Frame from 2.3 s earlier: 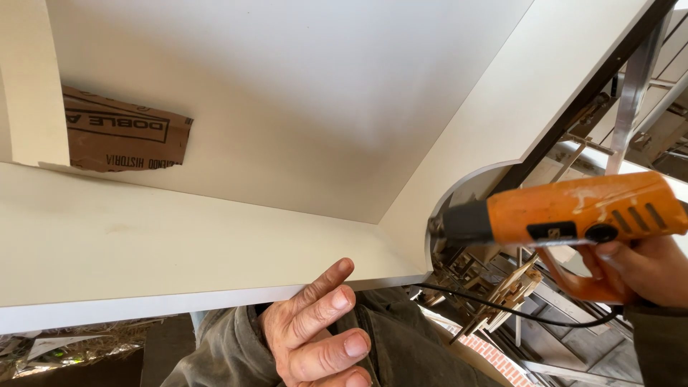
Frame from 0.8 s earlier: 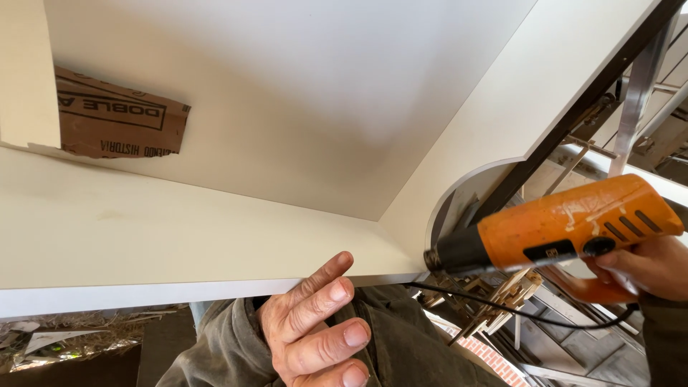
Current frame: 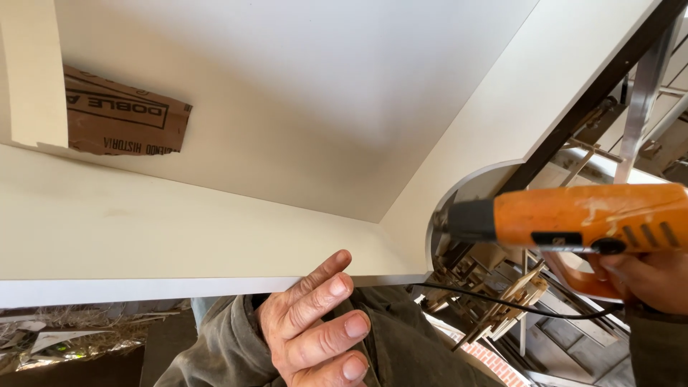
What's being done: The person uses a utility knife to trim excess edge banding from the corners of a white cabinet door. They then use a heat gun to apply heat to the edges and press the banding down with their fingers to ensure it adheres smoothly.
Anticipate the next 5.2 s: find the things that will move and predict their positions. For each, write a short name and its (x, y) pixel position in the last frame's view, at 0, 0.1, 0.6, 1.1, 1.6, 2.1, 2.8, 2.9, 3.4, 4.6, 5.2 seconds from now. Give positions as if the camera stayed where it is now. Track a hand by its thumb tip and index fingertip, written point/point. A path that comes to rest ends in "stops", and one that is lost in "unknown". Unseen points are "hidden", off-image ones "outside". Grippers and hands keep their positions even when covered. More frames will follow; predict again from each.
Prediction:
orange heat gun: (575, 220) (574, 222) (579, 219) (568, 230) (562, 227) (555, 235) (566, 217) (571, 216) (573, 213) (566, 216) (554, 224)
left hand: (352, 384)/(356, 351) outside/(357, 349) outside/(362, 346) outside/(368, 347) outside/(363, 353) outside/(362, 350) outside/(369, 346) outside/(371, 346) outside/(371, 349) outside/(377, 346) outside/(377, 348)
right hand: (603, 252)/(601, 244) (603, 255)/(599, 240) (599, 252)/(593, 237) (593, 256)/(580, 237) (594, 254)/(576, 232) (592, 257)/(576, 237) (596, 249)/(586, 233) (605, 244)/(589, 226) (603, 243)/(589, 223) (599, 245)/(583, 223) (594, 253)/(566, 232)

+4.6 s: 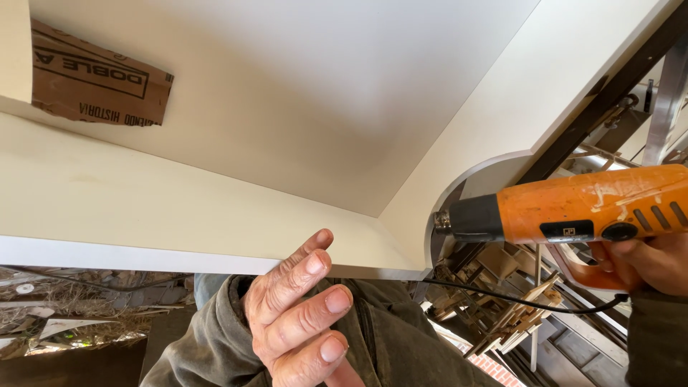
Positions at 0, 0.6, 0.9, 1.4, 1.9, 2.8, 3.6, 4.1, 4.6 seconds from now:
orange heat gun: (581, 209) (570, 218) (564, 197) (552, 155) (532, 150) stops
left hand: outside/(336, 335) outside/(335, 336) outside/(347, 304) (460, 327)/(436, 290) (414, 284)/(363, 215) (349, 364)/(214, 179) (403, 364)/(206, 179) (450, 349)/(422, 229) (487, 315)/(453, 238)
right hand: (616, 239)/(600, 216) (613, 248)/(583, 226) unknown

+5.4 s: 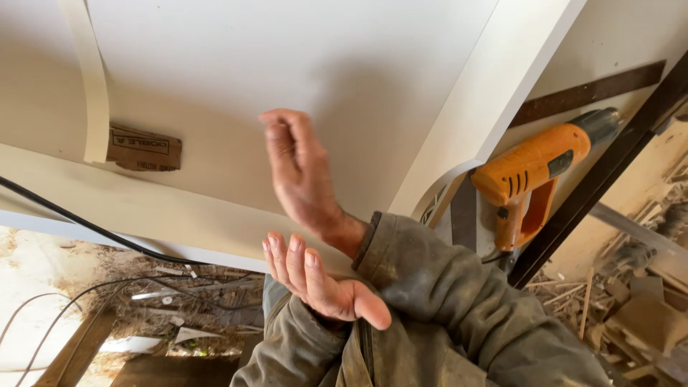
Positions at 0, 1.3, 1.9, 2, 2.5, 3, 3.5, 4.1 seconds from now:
left hand: (383, 329)/(307, 253) (383, 370)/(305, 288) (270, 354)/(210, 283) (240, 330)/(193, 265) (236, 305)/(220, 255) (260, 300)/(243, 260) (258, 297)/(235, 255) (254, 288)/(226, 248)
right hand: (263, 139)/(257, 127) (251, 164)/(245, 158) (455, 228)/(438, 229) (441, 243)/(420, 239) (426, 240)/(406, 239) (428, 214)/(415, 212) (420, 253)/(407, 249) (421, 229)/(412, 232)

